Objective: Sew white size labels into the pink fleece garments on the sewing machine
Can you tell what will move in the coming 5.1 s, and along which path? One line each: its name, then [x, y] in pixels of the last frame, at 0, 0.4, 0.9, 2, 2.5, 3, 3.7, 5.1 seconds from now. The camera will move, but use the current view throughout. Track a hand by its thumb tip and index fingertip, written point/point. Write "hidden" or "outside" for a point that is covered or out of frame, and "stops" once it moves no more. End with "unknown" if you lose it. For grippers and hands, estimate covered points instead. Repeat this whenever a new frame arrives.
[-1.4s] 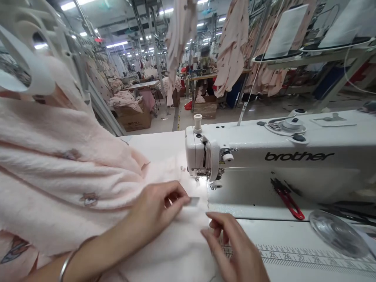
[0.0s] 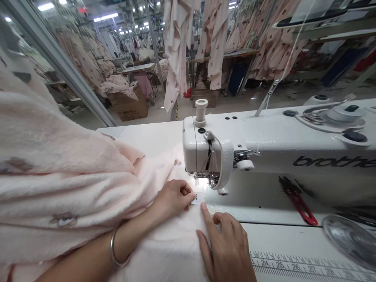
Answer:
left hand: [197, 194]/[192, 197] [197, 194]/[192, 198] [188, 235]/[196, 207] [187, 227]/[198, 204] stops
right hand: [202, 230]/[204, 206] [202, 230]/[204, 206] [203, 227]/[205, 206] [204, 227]/[205, 207] [204, 228]/[205, 206] [221, 207]/[216, 197] [222, 225]/[204, 208] [224, 215]/[207, 201]

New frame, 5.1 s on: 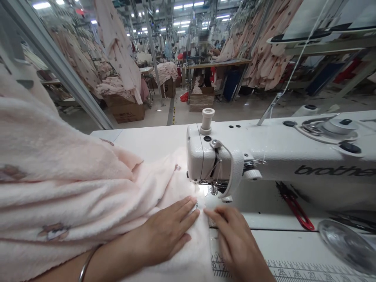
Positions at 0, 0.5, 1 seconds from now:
white size label: [200, 204] [197, 194] [194, 191]
pink fleece garment: [91, 208] [93, 201] [94, 201]
left hand: [188, 235]/[199, 213] [187, 224]/[196, 201] [187, 221]/[195, 198]
right hand: [226, 222]/[208, 207] [222, 209]/[203, 195] [220, 214]/[199, 196]

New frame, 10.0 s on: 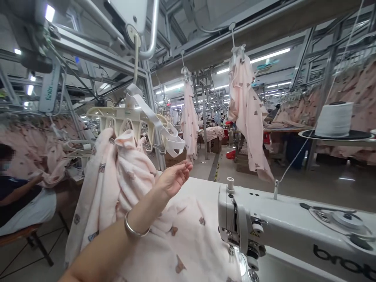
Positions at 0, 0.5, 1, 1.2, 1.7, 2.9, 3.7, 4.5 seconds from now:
pink fleece garment: [138, 200] [138, 200] [138, 200] [138, 200] [138, 200] [148, 220] stops
white size label: hidden hidden outside outside outside [226, 278] stops
left hand: [183, 163]/[183, 160] [165, 156]/[164, 154] outside [208, 278]/outside outside [224, 268]/[220, 275] [223, 268]/[220, 275] outside

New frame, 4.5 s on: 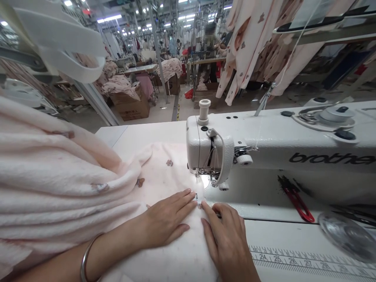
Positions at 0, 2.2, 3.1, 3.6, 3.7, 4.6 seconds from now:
pink fleece garment: [94, 197] [98, 192] [99, 191] [99, 192] [99, 191] [101, 186]
white size label: [199, 198] [198, 185] [195, 183] [193, 182] [193, 181] [197, 181]
left hand: [188, 227]/[200, 203] [185, 213]/[198, 195] [185, 207]/[198, 190] [185, 205]/[197, 189] [185, 204]/[196, 189] [187, 196]/[197, 184]
right hand: [208, 220]/[205, 204] [226, 195]/[208, 184] [215, 203]/[200, 189] [217, 204]/[199, 187] [217, 204]/[199, 187] [221, 216]/[202, 193]

